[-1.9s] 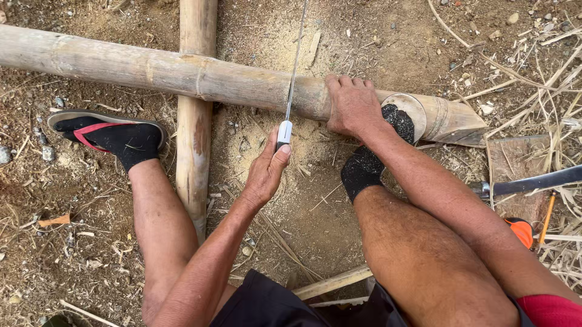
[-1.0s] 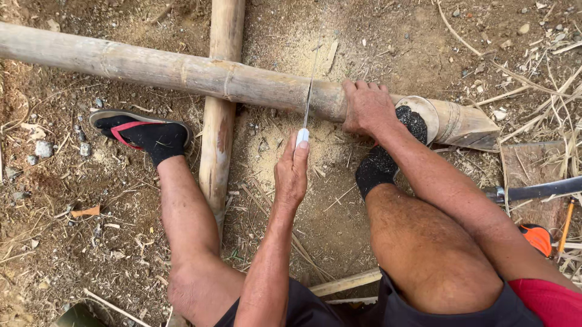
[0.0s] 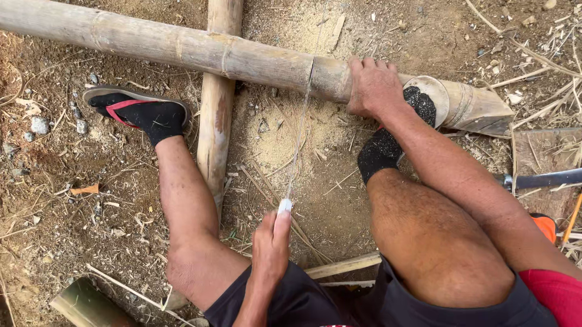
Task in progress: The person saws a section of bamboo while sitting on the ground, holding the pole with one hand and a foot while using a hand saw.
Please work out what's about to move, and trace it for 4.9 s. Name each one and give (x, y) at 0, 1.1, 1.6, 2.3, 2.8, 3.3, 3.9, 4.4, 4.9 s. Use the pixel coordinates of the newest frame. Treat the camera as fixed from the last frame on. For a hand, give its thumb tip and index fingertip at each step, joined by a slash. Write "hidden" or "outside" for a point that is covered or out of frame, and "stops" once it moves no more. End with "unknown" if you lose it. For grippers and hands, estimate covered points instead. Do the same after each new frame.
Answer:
hand saw with white handle: (299, 145) (310, 90) (319, 61) (304, 131) (311, 86) (295, 179) (300, 161) (317, 64) (300, 143)
long dry bamboo pole with angled cut end: (247, 61) (251, 60) (250, 62) (246, 79) (246, 82) (247, 76) (246, 76) (248, 64) (247, 74)
left hand: (282, 213)/(285, 224) (299, 136)/(302, 155) (307, 108)/(307, 134) (292, 196)/(297, 215) (303, 128)/(303, 152) (279, 253)/(287, 258) (286, 238)/(288, 237) (306, 117)/(307, 141) (288, 209)/(290, 230)
right hand: (354, 109)/(356, 62) (353, 114)/(355, 71) (356, 116)/(356, 69) (353, 124)/(353, 76) (352, 124)/(352, 79) (350, 123)/(353, 75) (353, 124)/(353, 76) (351, 120)/(354, 69) (353, 123)/(354, 79)

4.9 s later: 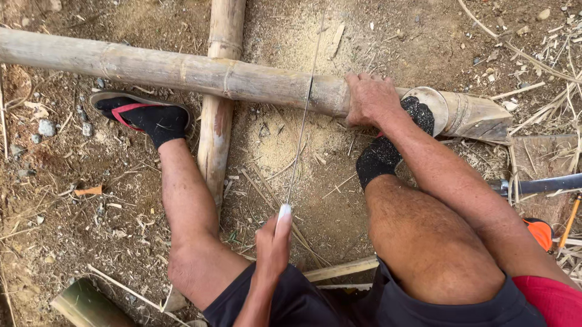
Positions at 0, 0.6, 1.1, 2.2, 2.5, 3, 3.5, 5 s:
hand saw with white handle: (298, 149) (291, 193) (308, 93) (295, 181) (315, 77) (297, 154) (299, 148) (302, 136)
left hand: (285, 214)/(288, 235) (276, 268)/(276, 260) (298, 139)/(303, 164) (281, 253)/(284, 254) (305, 124)/(306, 148) (281, 217)/(285, 232) (285, 219)/(288, 234) (290, 206)/(293, 221)

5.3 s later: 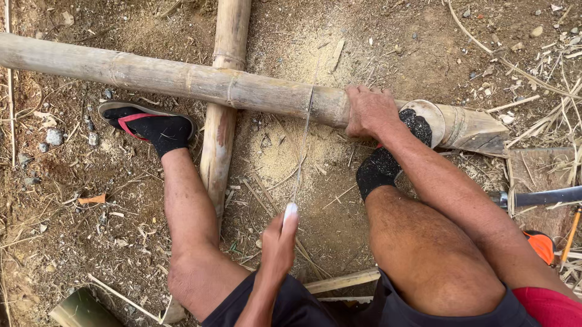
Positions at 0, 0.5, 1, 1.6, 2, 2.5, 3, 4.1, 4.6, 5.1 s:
hand saw with white handle: (303, 150) (298, 160) (318, 82) (312, 103) (305, 140) (316, 87) (295, 182) (317, 85) (318, 74) (318, 72)
long dry bamboo pole with angled cut end: (249, 92) (249, 92) (255, 79) (253, 85) (254, 84) (252, 85) (251, 89) (253, 83) stops
left hand: (290, 213)/(295, 231) (282, 233)/(285, 245) (306, 134)/(308, 156) (300, 151)/(300, 173) (291, 211)/(295, 226) (307, 130)/(306, 152) (279, 256)/(285, 264) (306, 131)/(305, 153) (308, 118)/(310, 140) (309, 123)/(313, 144)

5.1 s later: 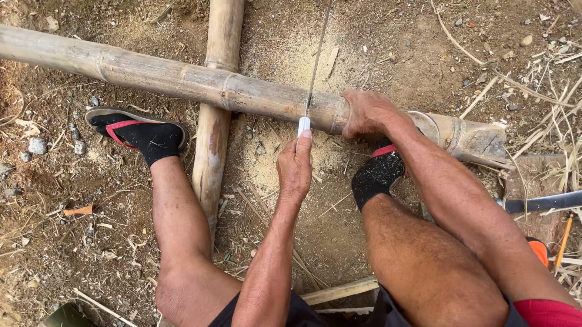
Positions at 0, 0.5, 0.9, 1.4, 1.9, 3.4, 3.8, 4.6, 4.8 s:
hand saw with white handle: (312, 84) (309, 87) (313, 93) (302, 128) (295, 180) (287, 208) (304, 116) (305, 120) (290, 205)
long dry bamboo pole with angled cut end: (245, 94) (242, 103) (245, 105) (243, 108) (243, 106) (242, 104) (240, 107) (244, 105) (244, 103)
left hand: (304, 134)/(308, 155) (299, 135)/(303, 157) (302, 148)/(307, 151) (288, 192)/(297, 209) (284, 253)/(284, 250) (274, 293)/(277, 289) (290, 175)/(295, 197) (290, 184)/(297, 202) (274, 295)/(281, 295)
right hand: (348, 140)/(344, 105) (351, 142)/(356, 109) (356, 145)/(356, 114) (350, 145)/(352, 113) (352, 142)/(352, 113) (351, 142)/(351, 112) (351, 144)/(351, 112) (355, 142)/(352, 116) (351, 145)/(352, 117)

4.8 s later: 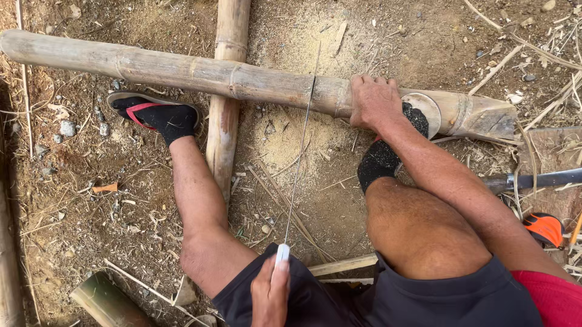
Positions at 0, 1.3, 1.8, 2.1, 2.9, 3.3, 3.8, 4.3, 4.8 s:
hand saw with white handle: (296, 179) (315, 75) (294, 184) (314, 82) (311, 94) (297, 173) (316, 83) (304, 143) (299, 159)
left hand: (281, 260)/(288, 262) (304, 127)/(311, 140) (277, 264)/(281, 253) (304, 131)/(309, 152) (300, 146)/(308, 161) (282, 255)/(286, 249) (302, 136)/(305, 158) (292, 208)/(295, 220) (285, 236)/(291, 241)

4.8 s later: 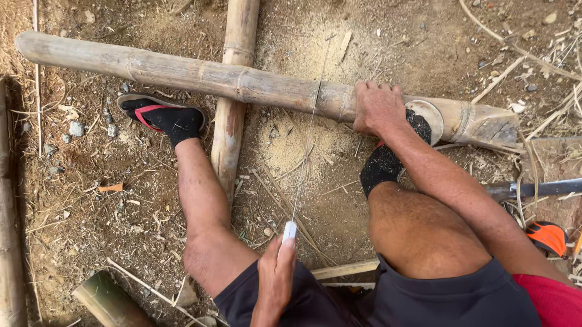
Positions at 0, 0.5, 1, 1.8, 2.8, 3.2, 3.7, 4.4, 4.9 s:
hand saw with white handle: (303, 165) (319, 93) (304, 164) (307, 148) (320, 83) (301, 175) (319, 91) (320, 87) (298, 179)
left hand: (288, 241)/(293, 246) (306, 146)/(313, 163) (289, 235)/(295, 242) (289, 213)/(293, 230) (308, 127)/(311, 149) (285, 251)/(292, 251) (304, 144)/(308, 166) (311, 129)/(314, 146) (280, 251)/(288, 256)
right hand: (362, 127)/(362, 102) (363, 123)/(365, 97) stops

